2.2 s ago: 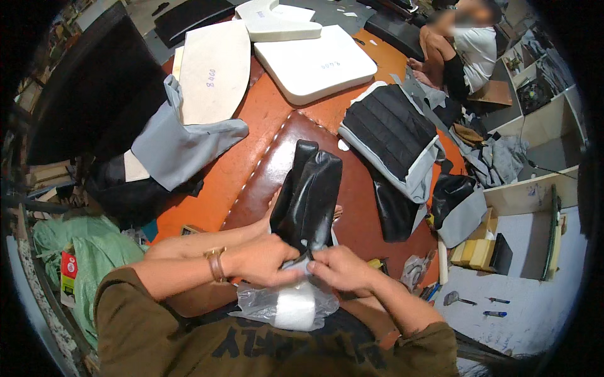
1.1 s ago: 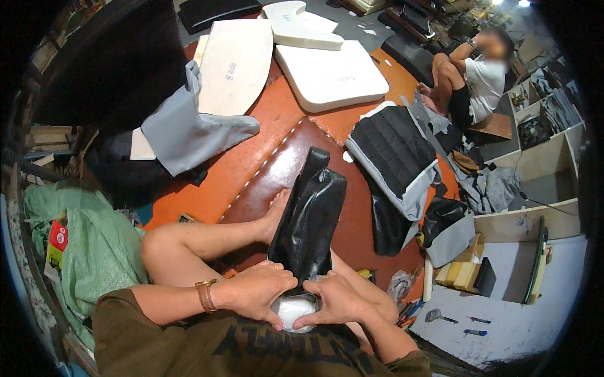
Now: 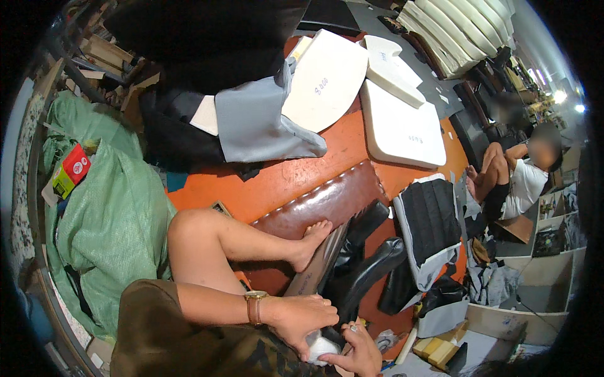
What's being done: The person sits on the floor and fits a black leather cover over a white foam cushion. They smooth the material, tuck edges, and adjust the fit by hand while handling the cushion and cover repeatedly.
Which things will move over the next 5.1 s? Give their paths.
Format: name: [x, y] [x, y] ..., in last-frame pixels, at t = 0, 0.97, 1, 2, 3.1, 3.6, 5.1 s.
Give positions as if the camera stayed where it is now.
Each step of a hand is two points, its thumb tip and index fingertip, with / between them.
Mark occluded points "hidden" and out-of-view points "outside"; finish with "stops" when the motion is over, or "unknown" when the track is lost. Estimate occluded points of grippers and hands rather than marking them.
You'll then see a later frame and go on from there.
black and grey leather cover: [351, 273] [372, 293] [370, 296] [374, 286] [366, 272] [372, 269] [362, 278]
white foam cushion with plastic-wrapped end: [319, 347] [315, 297] [313, 300] [318, 306] [308, 324] [313, 324] [319, 344]
left hand: [301, 355]/[324, 326] [343, 370]/[357, 345] [341, 373]/[355, 348] [336, 357]/[350, 330] [306, 338]/[321, 303] [327, 311]/[327, 296] [304, 357]/[325, 329]
right hand: [316, 352]/[334, 332] [366, 347]/[366, 337] [365, 349]/[365, 341] [354, 342]/[354, 321] [334, 311]/[332, 303] [341, 312]/[341, 295] [312, 357]/[326, 333]

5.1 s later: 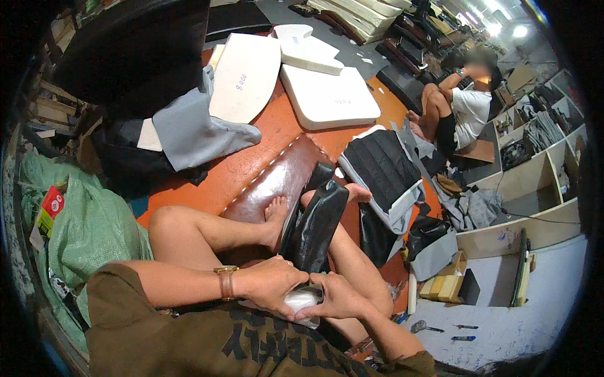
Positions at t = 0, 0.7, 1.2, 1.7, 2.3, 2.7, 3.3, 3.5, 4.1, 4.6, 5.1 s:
black and grey leather cover: [314, 224] [298, 244] [299, 241] [290, 225] [301, 194] [303, 210] [292, 220] [319, 212] [324, 216] [324, 236] [318, 249]
white foam cushion with plastic-wrapped end: [301, 302] [289, 319] [297, 321] [301, 298] [309, 270] [291, 285] [283, 299] [288, 302] [294, 304] [290, 314] [292, 322]
left hand: [290, 318]/[301, 285] [284, 320]/[277, 303] [288, 322]/[275, 304] [292, 304]/[277, 286] [315, 244]/[303, 242] [298, 281]/[294, 260] [293, 277]/[287, 270] [303, 268]/[298, 257] [310, 262]/[305, 256] [311, 298]/[297, 286] [305, 314]/[289, 304]
right hand: [299, 316]/[305, 289] [292, 308]/[313, 312] [305, 307]/[313, 297] [317, 277]/[305, 260] [318, 241]/[314, 232] [306, 263]/[309, 255] [312, 275]/[311, 268] [320, 266]/[318, 261] [333, 276]/[334, 271] [318, 297]/[312, 289] [309, 313]/[311, 310]

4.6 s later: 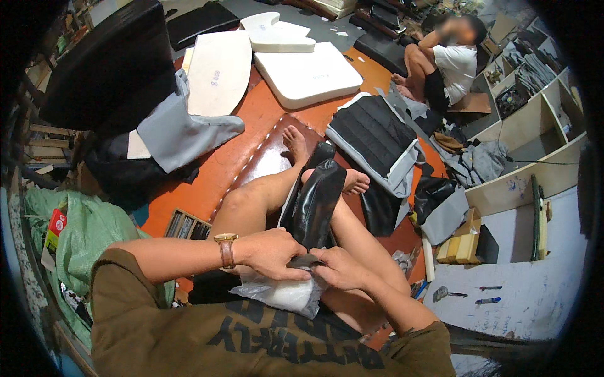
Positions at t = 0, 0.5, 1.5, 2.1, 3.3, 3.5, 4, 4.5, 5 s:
black and grey leather cover: [311, 205] [305, 219] [323, 224] [350, 156] [352, 141] [356, 150] [362, 150] [357, 153] [365, 155]
white foam cushion with plastic-wrapped end: [288, 292] [290, 300] [292, 295] [319, 223] [339, 208] [338, 212] [343, 215] [342, 218] [351, 219]
left hand: [305, 272]/[291, 262] [300, 290]/[284, 281] [311, 281]/[296, 260] [357, 175]/[357, 169] [354, 168]/[356, 162] [355, 180]/[358, 170] [354, 205]/[365, 175] [365, 206]/[363, 184] [378, 208]/[376, 189]
right hand: [315, 271]/[309, 263] [307, 289]/[309, 286] [313, 286]/[325, 266] [354, 183]/[364, 182] [357, 175]/[365, 169] [354, 190]/[368, 180] [356, 201]/[369, 182] [371, 197]/[373, 190] [388, 199]/[383, 186]

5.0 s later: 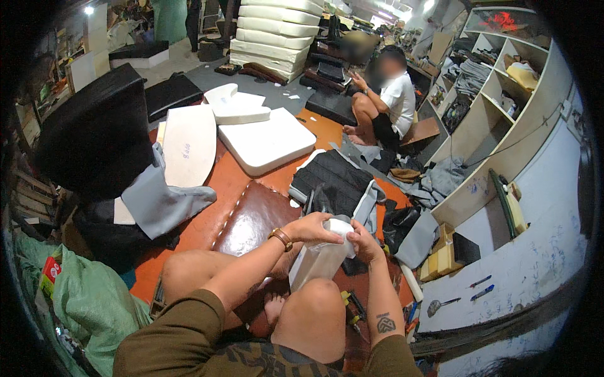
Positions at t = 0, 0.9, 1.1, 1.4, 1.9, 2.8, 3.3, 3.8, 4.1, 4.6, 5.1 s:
black and grey leather cover: [319, 202] [308, 205] [305, 205] [307, 202] [318, 196] [325, 192] [346, 181] [328, 206] [325, 195] [314, 190] [317, 185]
white foam cushion with plastic-wrapped end: [319, 258] [316, 258] [315, 259] [317, 258] [312, 251] [315, 252] [308, 253] [312, 264] [305, 258] [301, 256] [317, 241]
left hand: [339, 243]/[335, 228] [341, 240]/[334, 227] [340, 240]/[330, 226] [339, 241]/[329, 226] [323, 211]/[316, 228] [329, 209]/[321, 214] [342, 235]/[336, 228] [306, 254]/[304, 251] [312, 245]/[311, 240] [311, 231]/[305, 230] [321, 195]/[316, 196]
right hand: [347, 234]/[341, 225] [352, 226]/[342, 215] [351, 225]/[340, 216] [350, 228]/[342, 216] [340, 220]/[335, 228] [333, 219]/[325, 218] [340, 244]/[333, 230] [323, 249]/[330, 243] [305, 283]/[321, 266] [297, 261]/[308, 246] [303, 253]/[308, 238]

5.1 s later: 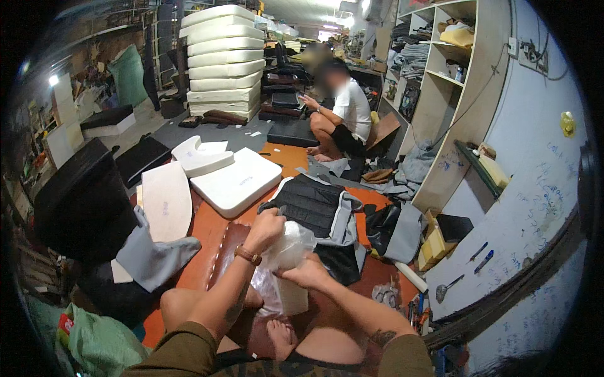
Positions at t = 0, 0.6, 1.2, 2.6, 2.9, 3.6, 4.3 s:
black and grey leather cover: [276, 211] [242, 273] [243, 275] [243, 272] [247, 275] [239, 281] [236, 277]
white foam cushion with plastic-wrapped end: [289, 262] [273, 337] [262, 344] [258, 342] [260, 344] [241, 356] [239, 354]
left hand: [281, 219]/[279, 221] [256, 310]/[256, 313] [255, 321]/[251, 323] [261, 307]/[257, 309] [257, 302]/[260, 309] [231, 270]/[232, 272] [221, 274]/[223, 275]
right hand: [277, 276]/[281, 262] [270, 357]/[270, 345] [270, 316]/[263, 309] [276, 313]/[280, 304] [272, 320]/[276, 316] [213, 316]/[213, 315] [207, 310]/[207, 306]

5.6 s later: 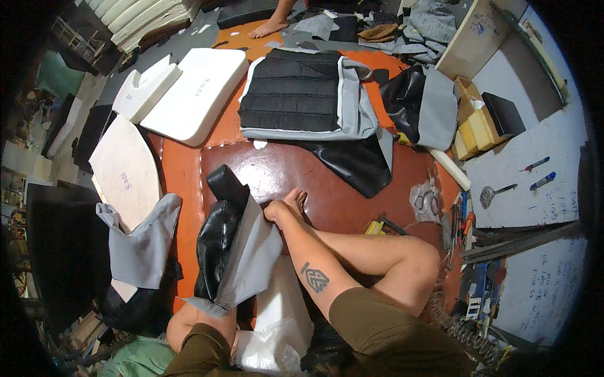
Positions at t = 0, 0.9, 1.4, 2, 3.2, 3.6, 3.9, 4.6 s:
black and grey leather cover: [232, 247] [226, 242] [224, 228] [217, 241] [191, 253] [222, 277] [238, 283] [238, 275]
white foam cushion with plastic-wrapped end: [278, 316] [278, 314] [276, 321] [269, 335] [252, 349] [275, 356] [287, 357] [282, 350]
left hand: [227, 223]/[229, 217] [222, 216]/[223, 209] [200, 247]/[193, 225] [234, 310]/[231, 305] [218, 315]/[216, 303] [271, 371]/[250, 344] [283, 372]/[263, 349] [286, 366]/[261, 348]
right hand: [268, 210]/[297, 190] [255, 198]/[259, 199] [256, 214]/[248, 193] [273, 287]/[269, 273] [238, 294]/[239, 280] [290, 358]/[288, 323] [304, 368]/[301, 337] [299, 360]/[303, 331]

